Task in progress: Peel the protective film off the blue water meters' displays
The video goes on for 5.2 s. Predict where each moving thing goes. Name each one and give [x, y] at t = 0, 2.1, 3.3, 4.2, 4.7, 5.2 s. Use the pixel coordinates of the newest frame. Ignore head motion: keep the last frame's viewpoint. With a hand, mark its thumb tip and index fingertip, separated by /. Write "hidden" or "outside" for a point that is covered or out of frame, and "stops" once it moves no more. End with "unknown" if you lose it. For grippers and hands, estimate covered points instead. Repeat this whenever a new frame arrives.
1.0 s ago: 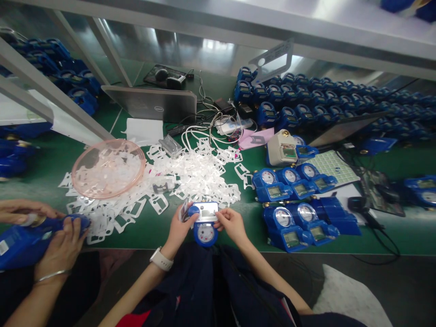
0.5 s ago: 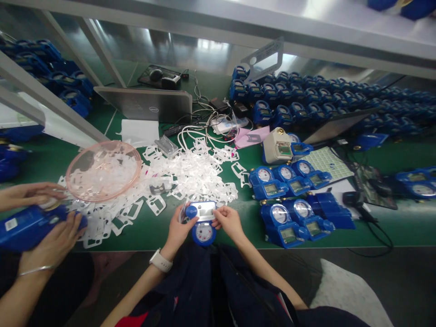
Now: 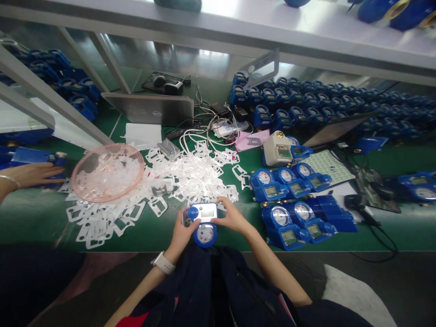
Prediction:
blue water meter: [204, 224] [65, 155] stops
blue water meter: [268, 186] [207, 227] [213, 229] stops
small bunch of white faceplate stickers: [185, 216] [187, 227] [210, 254] [209, 253] [202, 242] [195, 221]
left hand: [198, 218]/[189, 208] [191, 225]/[194, 219] [215, 246]/[219, 255] [213, 244]/[218, 251] unknown
right hand: [213, 219]/[215, 206] [215, 208]/[214, 202] [209, 243]/[203, 240] [208, 239]/[204, 235] [204, 237]/[204, 236] [230, 209]/[227, 207]

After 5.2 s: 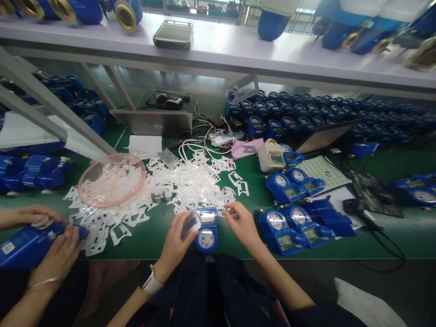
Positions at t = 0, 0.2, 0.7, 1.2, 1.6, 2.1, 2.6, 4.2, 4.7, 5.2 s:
blue water meter: [206, 230] [206, 230] [203, 226] [202, 224] [202, 223] [204, 223] [204, 224] hidden [70, 235] [37, 244]
blue water meter: [280, 232] [280, 232] [280, 232] [280, 232] [280, 232] [280, 232] [280, 232] [273, 232] [205, 231] [201, 233]
small bunch of white faceplate stickers: [191, 224] [202, 228] [206, 218] [206, 218] [206, 218] [207, 218] [206, 218] hidden hidden hidden
left hand: [193, 229]/[190, 213] [204, 239]/[201, 217] [190, 216]/[190, 211] [197, 220]/[193, 212] [199, 223]/[193, 212] stops
right hand: [224, 212]/[222, 210] [209, 227]/[210, 230] [215, 218]/[217, 223] [213, 217]/[216, 223] [213, 217]/[216, 222] [214, 216]/[217, 222] [214, 220]/[219, 218] [271, 234]/[262, 235] [215, 222]/[211, 223] [218, 214]/[213, 216]

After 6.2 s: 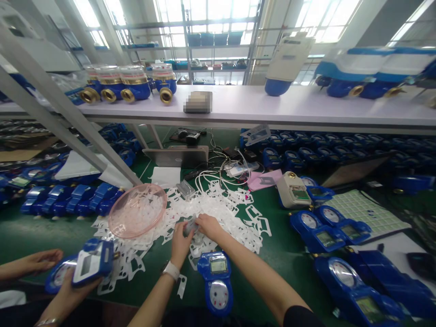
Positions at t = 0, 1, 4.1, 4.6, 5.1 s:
stack of grey-white faceplate stickers: [189, 227] [197, 231] hidden hidden [175, 261]
left hand: [192, 230]/[190, 224] [196, 240]/[195, 225] unknown
right hand: [200, 227]/[197, 224] [203, 233]/[203, 234] unknown

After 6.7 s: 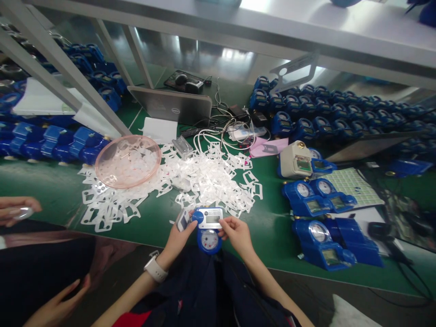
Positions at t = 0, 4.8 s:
stack of grey-white faceplate stickers: [185, 218] [210, 253]
right hand: [219, 220]/[220, 225] [221, 259]/[216, 251]

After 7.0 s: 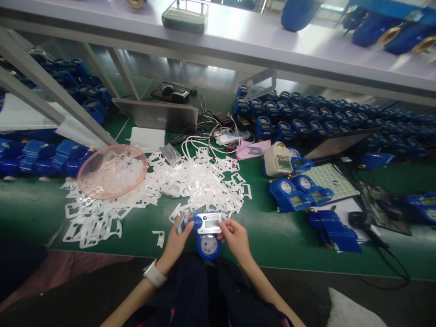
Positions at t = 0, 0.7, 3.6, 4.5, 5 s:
blue water meter: [208, 235] [209, 235] outside stops
blue water meter: [290, 194] [290, 194] [203, 235] stops
stack of grey-white faceplate stickers: [183, 223] [187, 225] [182, 238] [204, 255] [197, 251]
left hand: [192, 221]/[190, 215] [200, 228]/[194, 218] [188, 243]/[190, 235] [212, 254]/[220, 250] [204, 249]/[212, 251]
right hand: [218, 222]/[219, 227] [217, 220]/[220, 227] [217, 219]/[219, 209] [216, 254]/[212, 253] [214, 255]/[205, 250]

